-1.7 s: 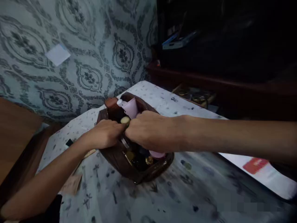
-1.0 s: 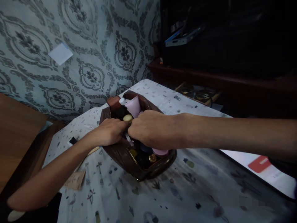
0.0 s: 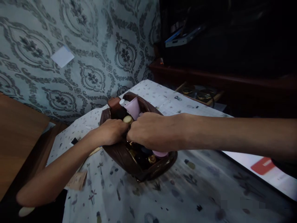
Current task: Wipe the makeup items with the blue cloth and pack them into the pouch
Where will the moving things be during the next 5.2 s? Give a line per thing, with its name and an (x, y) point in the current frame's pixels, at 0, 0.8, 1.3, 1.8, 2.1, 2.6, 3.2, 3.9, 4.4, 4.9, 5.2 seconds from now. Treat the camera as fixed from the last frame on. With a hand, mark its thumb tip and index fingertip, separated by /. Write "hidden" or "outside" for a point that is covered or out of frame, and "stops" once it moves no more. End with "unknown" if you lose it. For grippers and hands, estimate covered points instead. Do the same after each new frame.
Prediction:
right hand: (159, 147)/(147, 150) (145, 139)/(145, 151) (133, 131)/(133, 137) (133, 135)/(134, 140) (135, 135)/(134, 139) (134, 134)/(133, 139) (134, 122)/(122, 129) (133, 128)/(125, 136) (133, 128)/(127, 135) (158, 143)/(151, 154) (162, 143)/(159, 154)

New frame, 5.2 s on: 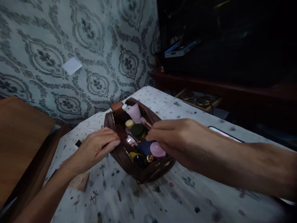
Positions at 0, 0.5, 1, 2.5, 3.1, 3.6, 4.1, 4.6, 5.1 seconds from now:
blue cloth: hidden hidden hidden (100, 152) (80, 161) (95, 168) (88, 177) (83, 183) (78, 189)
cream tube with white cap: (83, 161) (83, 161) (83, 161) (83, 161) (85, 155) (91, 162) (95, 169) (91, 171) (90, 172)
left hand: (119, 140)/(119, 147) (117, 140)/(117, 148) (116, 141)/(115, 150) (107, 152)/(106, 140) (84, 162)/(81, 158) (95, 171)/(95, 161) (95, 175)/(96, 165) unknown
right hand: (159, 143)/(157, 153) (132, 139)/(130, 142) (129, 138)/(127, 139) unknown

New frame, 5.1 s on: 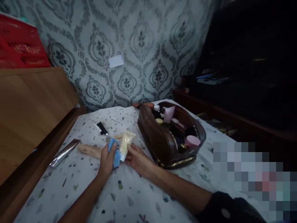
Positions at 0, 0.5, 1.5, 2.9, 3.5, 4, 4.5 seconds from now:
blue cloth: (115, 154) (119, 154) (120, 152) (120, 164) (151, 148) (151, 146) (159, 144)
cream tube with white cap: (126, 144) (125, 163) (127, 150) (141, 162) (212, 172) (249, 185) (284, 101)
left hand: (116, 142)/(117, 146) (119, 146)/(121, 138) (120, 147)/(120, 138) (129, 143)/(126, 145) (157, 132)/(160, 129) (156, 130)/(168, 131) (153, 130)/(162, 126)
right hand: (127, 144)/(123, 143) (122, 150)/(117, 154) (120, 157)/(124, 149) (138, 167)/(137, 158) (188, 171)/(178, 162) (213, 182)/(199, 169) (222, 112)/(218, 114)

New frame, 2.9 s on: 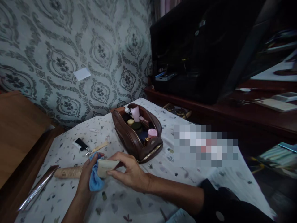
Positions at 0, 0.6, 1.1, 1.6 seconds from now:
blue cloth: (96, 176) (119, 151) (121, 149) (125, 145)
cream tube with white cap: (107, 168) (135, 158) (146, 162) (150, 108)
left hand: (101, 153)/(103, 155) (121, 135)/(125, 131) (122, 132)/(134, 130) (119, 134)/(126, 128)
right hand: (106, 173)/(107, 165) (141, 161)/(135, 156) (153, 164)/(146, 157) (154, 108)/(154, 109)

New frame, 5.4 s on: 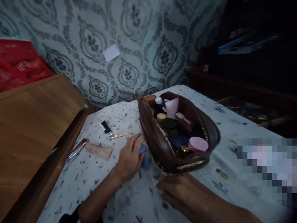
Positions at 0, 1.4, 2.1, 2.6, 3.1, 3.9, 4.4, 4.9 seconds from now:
blue cloth: (144, 157) (126, 154) (126, 156) (127, 156) (122, 152) (106, 147) (110, 149) (122, 156)
makeup brush with wooden handle: (120, 135) (124, 138) (125, 142) (122, 143) (120, 151) (111, 158) (107, 164) (118, 166)
left hand: (144, 151)/(145, 138) (124, 142)/(124, 141) (131, 155)/(126, 144) (128, 150)/(128, 148) (121, 148)/(122, 145) (99, 142)/(99, 138) (113, 148)/(113, 146) (123, 159)/(124, 153)
right hand: (162, 189)/(164, 200) (128, 157)/(125, 149) (129, 149)/(124, 144) (127, 156)/(124, 144) (125, 156)/(126, 147) (122, 161)/(124, 156) (121, 163)/(126, 165) (125, 163)/(126, 155)

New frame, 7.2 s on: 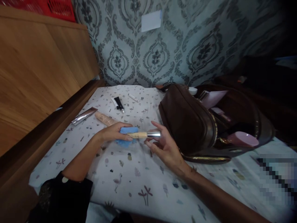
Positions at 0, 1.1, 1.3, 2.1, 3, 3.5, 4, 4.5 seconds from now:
blue cloth: (127, 135) (137, 138) (136, 138) (135, 135) (135, 136) (134, 135) (132, 134) hidden
makeup brush with wooden handle: (142, 134) (150, 146) (148, 145) (148, 140) (147, 137) (147, 139) (148, 142) (148, 138)
left hand: (135, 140)/(133, 138) (148, 135)/(146, 132) (146, 132)/(143, 131) (143, 130)/(141, 128) (142, 131)/(141, 127) (142, 131)/(139, 130) (139, 123)/(139, 124) unknown
right hand: (146, 141)/(147, 124) (142, 145)/(142, 149) (147, 139)/(143, 147) (147, 139)/(146, 146) (146, 141)/(149, 144) (146, 142)/(146, 149) (147, 139)/(143, 146) (151, 136)/(147, 146)

